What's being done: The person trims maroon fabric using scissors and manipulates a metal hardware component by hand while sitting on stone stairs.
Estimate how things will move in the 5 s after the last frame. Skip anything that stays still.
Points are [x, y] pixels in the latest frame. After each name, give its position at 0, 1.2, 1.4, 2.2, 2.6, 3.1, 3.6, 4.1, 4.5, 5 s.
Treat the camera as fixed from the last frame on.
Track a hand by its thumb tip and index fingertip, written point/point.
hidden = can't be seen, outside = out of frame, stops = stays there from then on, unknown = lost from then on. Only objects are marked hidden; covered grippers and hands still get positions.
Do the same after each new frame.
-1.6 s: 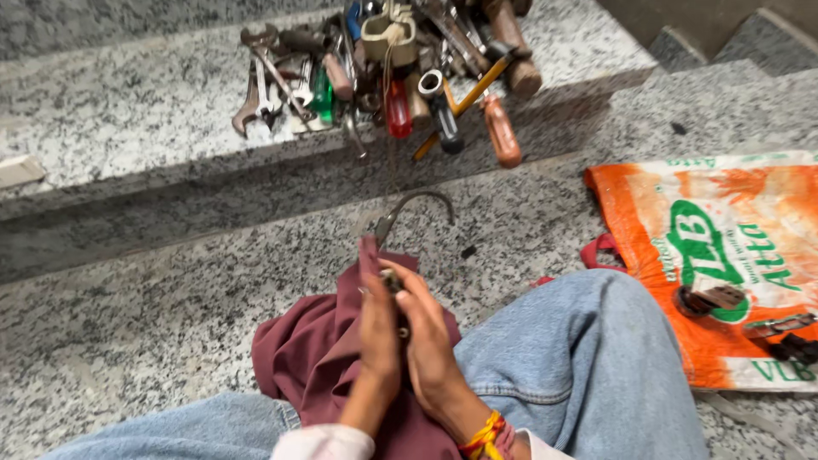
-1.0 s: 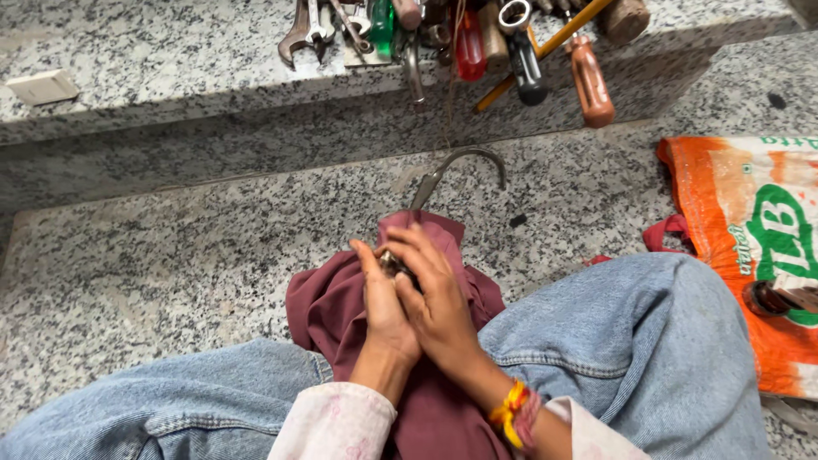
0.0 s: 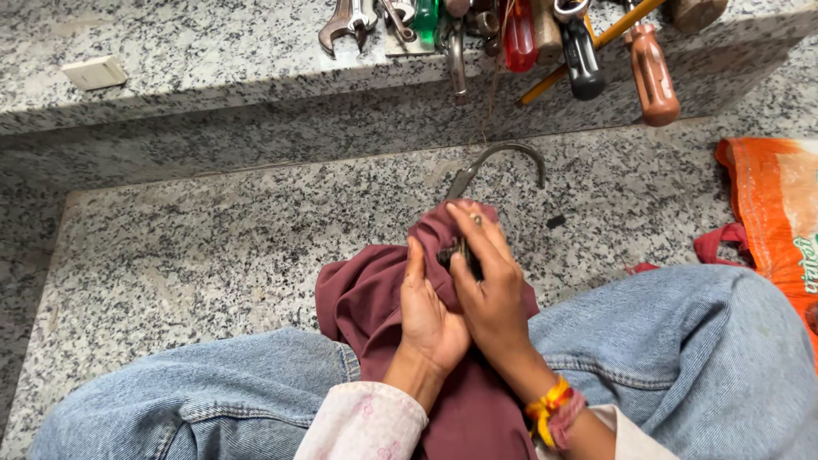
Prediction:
maroon cloth: [383, 300] [395, 303] [399, 303] [467, 314] [457, 367] [467, 318] [463, 317] [468, 328] stops
small metal thermostat-like component: [465, 252] [469, 232] [536, 207] [533, 207] [436, 259] [504, 208] [505, 222] [494, 228] [494, 235] [493, 239]
left hand: [413, 237]/[459, 215] [427, 241]/[468, 225] [428, 239]/[472, 228] [413, 232]/[458, 220] [414, 234]/[444, 225] [414, 235]/[439, 229] [415, 233]/[445, 225] [473, 241]/[471, 231] [484, 251]/[456, 216] [484, 255]/[462, 223]
right hand: [463, 255]/[459, 215] [464, 233]/[467, 202] [539, 200]/[521, 186] [561, 203]/[540, 186] [427, 276]/[436, 241] [528, 209]/[512, 196] [523, 223]/[501, 225] [505, 224]/[492, 239] stops

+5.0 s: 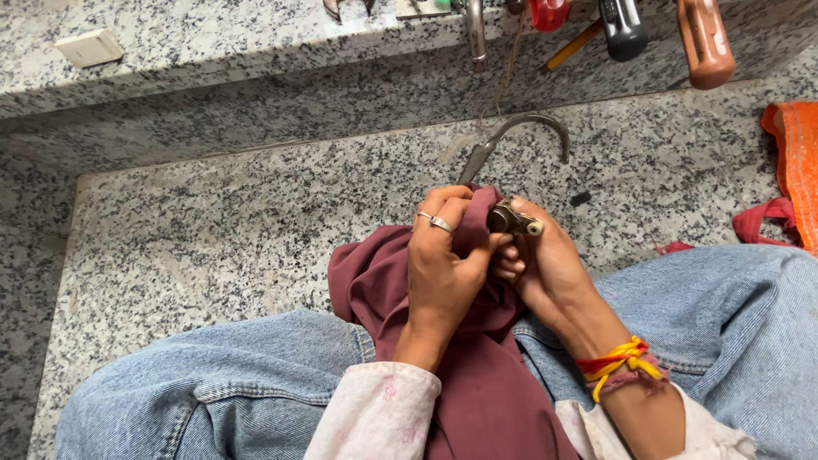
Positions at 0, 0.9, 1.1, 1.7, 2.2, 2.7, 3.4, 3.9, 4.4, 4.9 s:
maroon cloth: [483, 319] [476, 312] [475, 312] [474, 316] [476, 317] [482, 317] [476, 303] [475, 315] [467, 320] [472, 322]
small metal thermostat-like component: [511, 220] [496, 206] [495, 206] [488, 204] [493, 202] [484, 215] [697, 160] outside outside outside
left hand: [501, 236]/[477, 202] [456, 205]/[467, 187] [469, 212]/[470, 193] [457, 215]/[446, 204] [442, 206]/[471, 199] [431, 203]/[462, 193] [453, 212]/[478, 210] [471, 228]/[486, 227] [461, 229]/[473, 245] [420, 209]/[448, 206]
right hand: [522, 204]/[508, 223] [494, 219]/[510, 191] [493, 221]/[510, 194] [487, 226]/[498, 196] [498, 218]/[505, 193] [502, 219]/[489, 195] [727, 180]/[731, 149] outside outside [766, 173]/[743, 145]

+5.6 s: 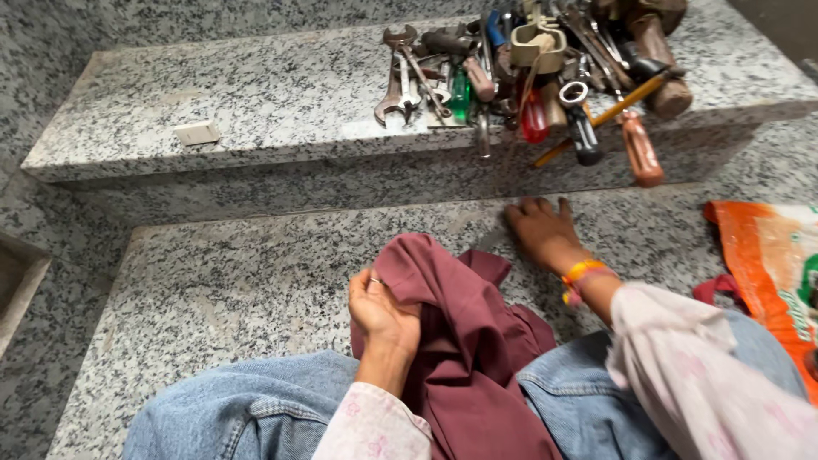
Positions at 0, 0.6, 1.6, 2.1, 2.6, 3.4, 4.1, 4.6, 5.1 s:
maroon cloth: [454, 339] [462, 348] [469, 365] [464, 358] [467, 350] [467, 360] [467, 367] [481, 374] [467, 362]
scissor blade with curved handle: [493, 238] hidden [461, 315] [476, 303] [504, 279] [527, 267] [469, 324] [493, 319] [481, 322]
left hand: [366, 273]/[387, 253] [388, 273]/[395, 259] [419, 281]/[430, 278] [365, 278]/[385, 263] [369, 274]/[389, 258] [353, 283]/[378, 254] [342, 282]/[377, 253] [470, 292]/[496, 298] [384, 277]/[389, 278]
right hand: [523, 238]/[506, 216] [555, 290]/[561, 272] [482, 331]/[477, 335] [519, 324]/[507, 315] [566, 284]/[555, 288] [599, 275]/[593, 274] [525, 368]/[512, 344] [518, 354]/[515, 333] [537, 346]/[532, 328]

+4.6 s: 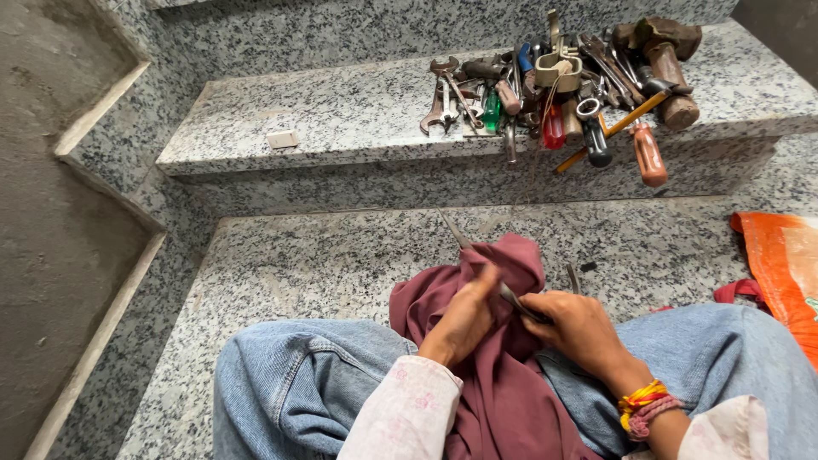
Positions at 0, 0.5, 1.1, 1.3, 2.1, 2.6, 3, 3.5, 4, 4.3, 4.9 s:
maroon cloth: [492, 339] [483, 334] [492, 336] [494, 336] [490, 351] [506, 352] [504, 351] [496, 350] [496, 348] [494, 349] [488, 345]
scissor blade with curved handle: [504, 290] [494, 293] [518, 280] [520, 274] [497, 259] [537, 281] [540, 258] [524, 271] [521, 251] [494, 258] [483, 283]
left hand: [485, 267]/[508, 276] [414, 257]/[419, 258] [425, 253]/[430, 249] [426, 255]/[440, 250] [495, 273]/[501, 277] [518, 291]/[522, 292] [476, 263]/[482, 268] [442, 252]/[452, 253] [410, 256]/[446, 242] [409, 252]/[459, 240] [383, 254]/[427, 237]
right hand: [525, 322]/[523, 304] [543, 317]/[539, 303] [566, 291]/[553, 301] [571, 285]/[562, 291] [520, 298]/[512, 311] [569, 260]/[554, 251] [622, 247]/[600, 238] [574, 288]/[562, 286] [533, 289]/[522, 275] [521, 306]/[516, 276] [520, 319]/[506, 292]

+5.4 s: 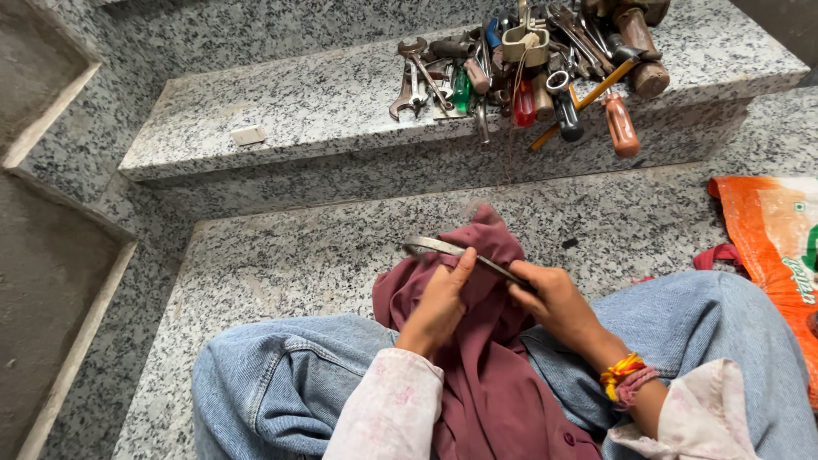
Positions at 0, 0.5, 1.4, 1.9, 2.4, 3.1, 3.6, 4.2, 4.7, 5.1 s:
maroon cloth: [483, 332] [481, 328] [482, 335] [483, 334] [475, 340] [480, 342] [489, 342] [494, 353] [491, 346] [487, 346]
scissor blade with curved handle: [483, 259] [522, 230] [506, 243] [527, 233] [451, 269] [478, 246] [493, 256] [531, 269] [573, 269] [530, 259]
left hand: [457, 250]/[476, 242] [393, 241]/[406, 233] [399, 232]/[421, 229] [407, 252]/[426, 233] [398, 247]/[414, 237] [475, 258]/[489, 268] [482, 259]/[490, 274] [512, 273]/[520, 301] [490, 269]/[501, 285] [422, 244]/[446, 248]
right hand: [511, 287]/[508, 276] [532, 261]/[521, 260] [523, 272]/[512, 277] [534, 253]/[517, 256] [479, 296]/[467, 296] [503, 275]/[496, 293] [542, 244]/[518, 244] [539, 248]/[530, 253] [653, 209]/[644, 231] [615, 223]/[605, 224]

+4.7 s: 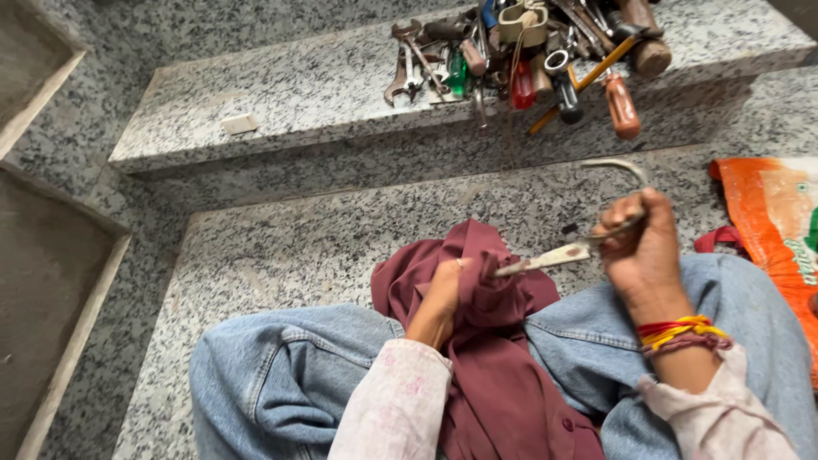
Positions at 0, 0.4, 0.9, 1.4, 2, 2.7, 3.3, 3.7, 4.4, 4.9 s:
scissor blade with curved handle: [565, 254] [522, 247] [482, 247] [478, 217] [465, 256] [474, 262] [465, 257] [469, 258] [472, 251] [487, 258]
left hand: [483, 257]/[495, 274] [414, 235]/[438, 239] [440, 242]/[457, 231] [443, 238]/[452, 232] [412, 242]/[412, 234] [384, 237]/[384, 228] [463, 248]/[459, 241] [394, 236]/[392, 232] [479, 254]/[479, 257] [406, 238]/[409, 232]
right hand: [643, 191]/[635, 214] [606, 207]/[596, 208] [550, 249]/[548, 239] [560, 231]/[566, 223] [552, 241]/[548, 240] [556, 239]/[551, 239] [539, 246]/[532, 245] [550, 240]/[542, 239] [548, 239]/[536, 236] [569, 236]/[555, 232]

